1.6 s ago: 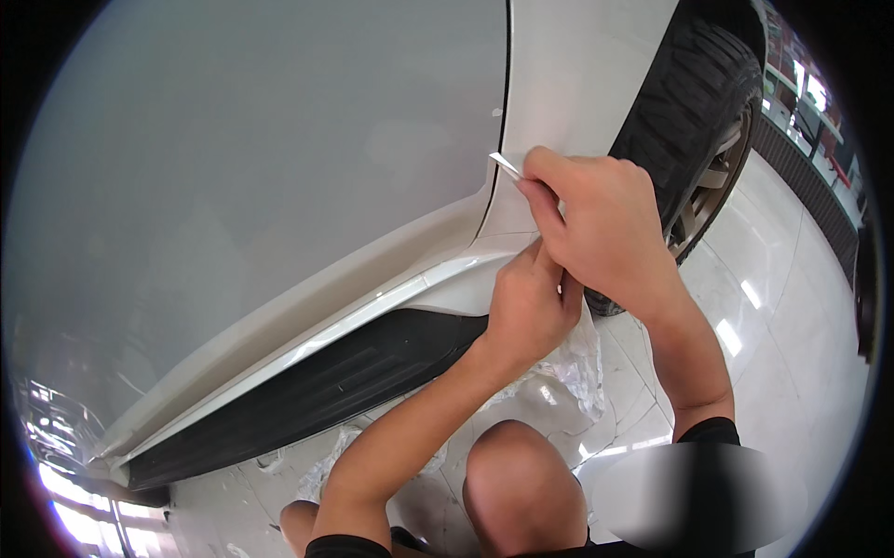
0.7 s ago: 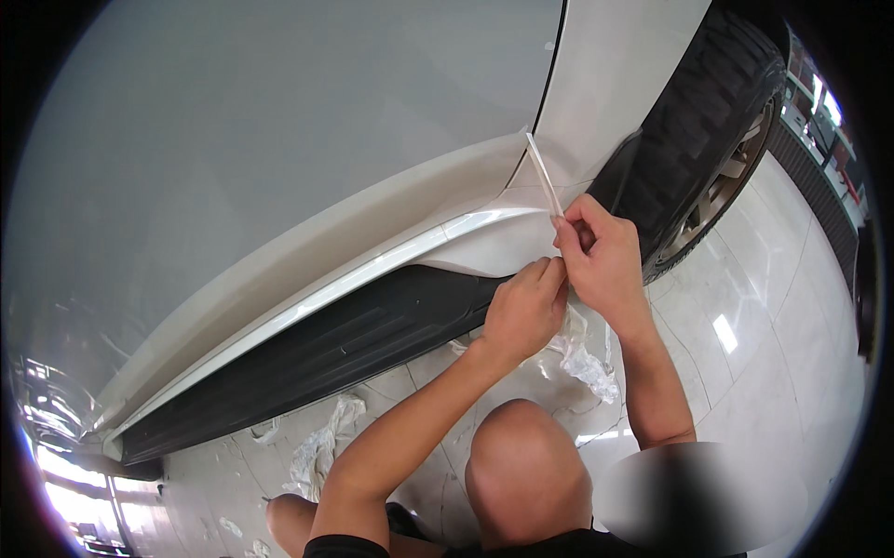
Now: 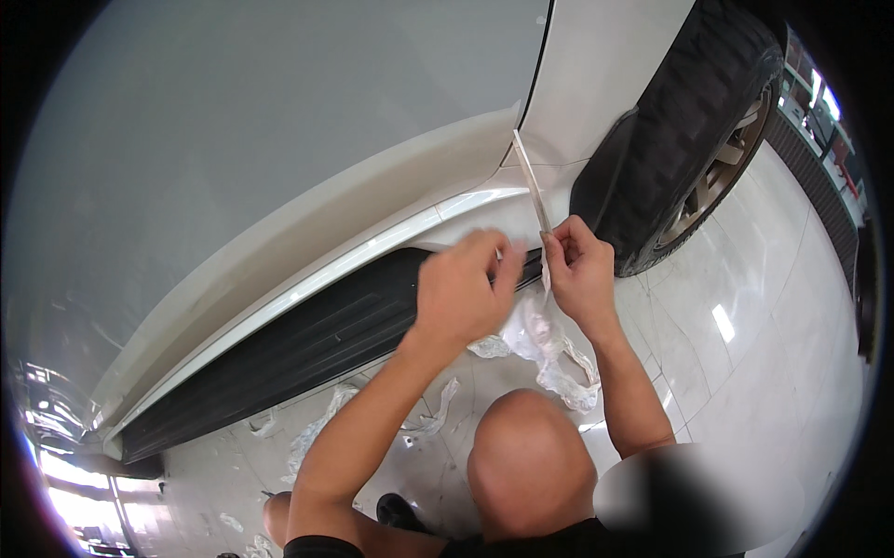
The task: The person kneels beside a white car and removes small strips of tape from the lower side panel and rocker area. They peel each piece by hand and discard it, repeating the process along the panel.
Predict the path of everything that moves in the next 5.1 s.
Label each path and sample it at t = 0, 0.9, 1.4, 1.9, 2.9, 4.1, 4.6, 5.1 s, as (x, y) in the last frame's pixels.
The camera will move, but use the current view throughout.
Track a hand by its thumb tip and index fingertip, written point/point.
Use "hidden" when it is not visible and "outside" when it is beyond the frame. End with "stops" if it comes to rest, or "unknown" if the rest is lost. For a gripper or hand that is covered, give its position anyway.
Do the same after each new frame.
long white tape strip: (542, 226) (523, 221) (514, 208) (502, 225) (450, 251) (413, 421) (414, 422) (413, 405)
left hand: (523, 249)/(505, 254) (529, 236)/(518, 246) (526, 280)/(520, 272) (496, 219)/(477, 223) (444, 284)/(433, 288) (399, 438)/(396, 424) (414, 441)/(410, 428) (382, 423)/(379, 406)
right hand: (548, 236)/(555, 246) (556, 225)/(566, 205) (512, 219)/(521, 222) (505, 267)/(513, 265) (443, 333)/(447, 331) (535, 120)/(543, 106) (556, 72)/(564, 64) (289, 292)/(270, 291)

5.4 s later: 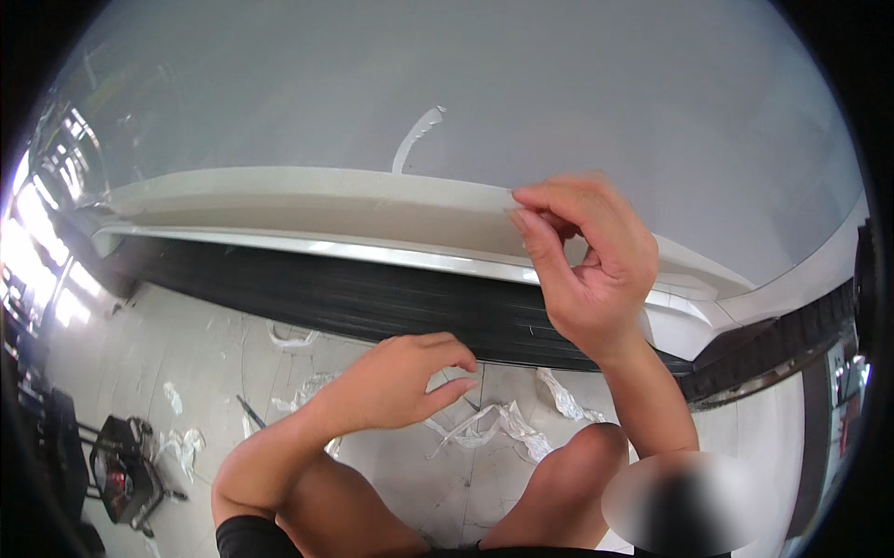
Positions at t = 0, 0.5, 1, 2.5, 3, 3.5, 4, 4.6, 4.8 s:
left hand: (469, 391)/(469, 374) (327, 315)/(327, 310) (337, 294)/(339, 296) (331, 289)/(334, 295) stops
right hand: (525, 213)/(526, 200) (483, 170)/(492, 153) (491, 174)/(479, 169) (480, 158)/(485, 162) (468, 153)/(476, 158) (472, 156)/(477, 158) (470, 158)/(482, 158) (487, 150)/(499, 136) (489, 156)/(491, 144)

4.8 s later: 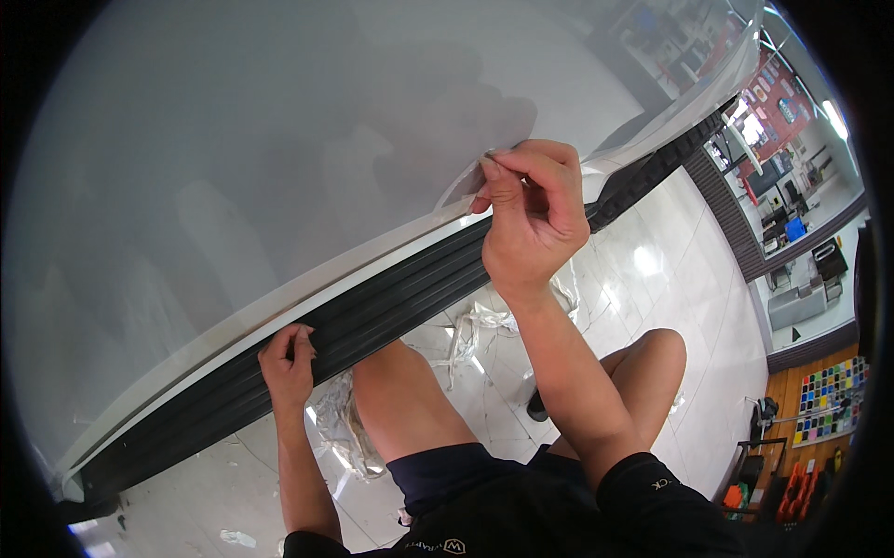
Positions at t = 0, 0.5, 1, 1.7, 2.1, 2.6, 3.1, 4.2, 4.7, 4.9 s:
right hand: (487, 162)/(495, 156) (489, 162)/(496, 158) (478, 161)/(486, 159) (474, 163)/(481, 160) (474, 161)/(480, 159) (482, 161)/(491, 157) (474, 163)/(485, 160) (470, 166)/(483, 159) stops

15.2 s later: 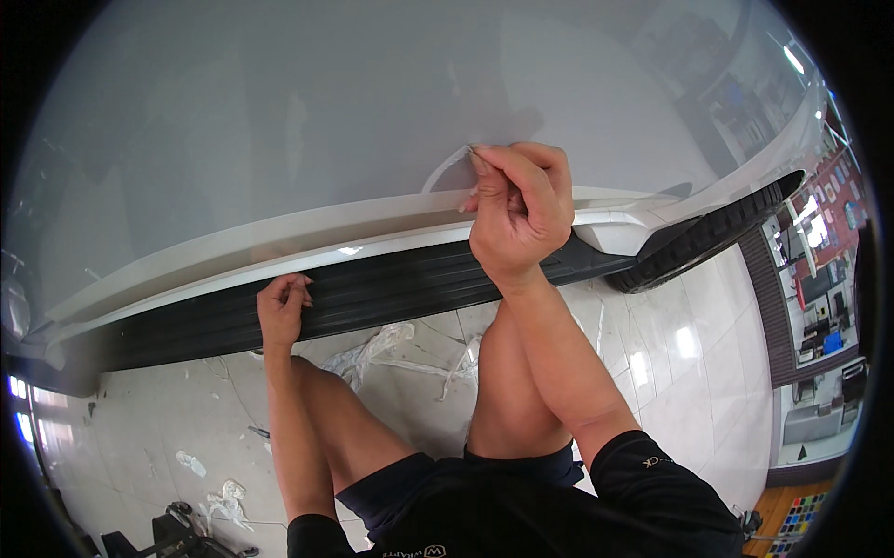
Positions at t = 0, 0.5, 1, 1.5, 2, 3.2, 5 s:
short translucent tape strip: (444, 165) (446, 166) (439, 167) (439, 161) (428, 166) (419, 170) (428, 174)
left hand: (301, 278)/(307, 282) (301, 279)/(307, 282) (393, 256)/(377, 238) (429, 162)/(431, 151) (422, 163)/(420, 157) (398, 168)/(416, 153) (407, 168)/(430, 153)
right hand: (473, 159)/(477, 152) (477, 161)/(476, 154) (452, 228)/(455, 218) (501, 224)/(503, 214) (505, 228)/(506, 218) (492, 229)/(491, 221) (492, 226)/(491, 221)

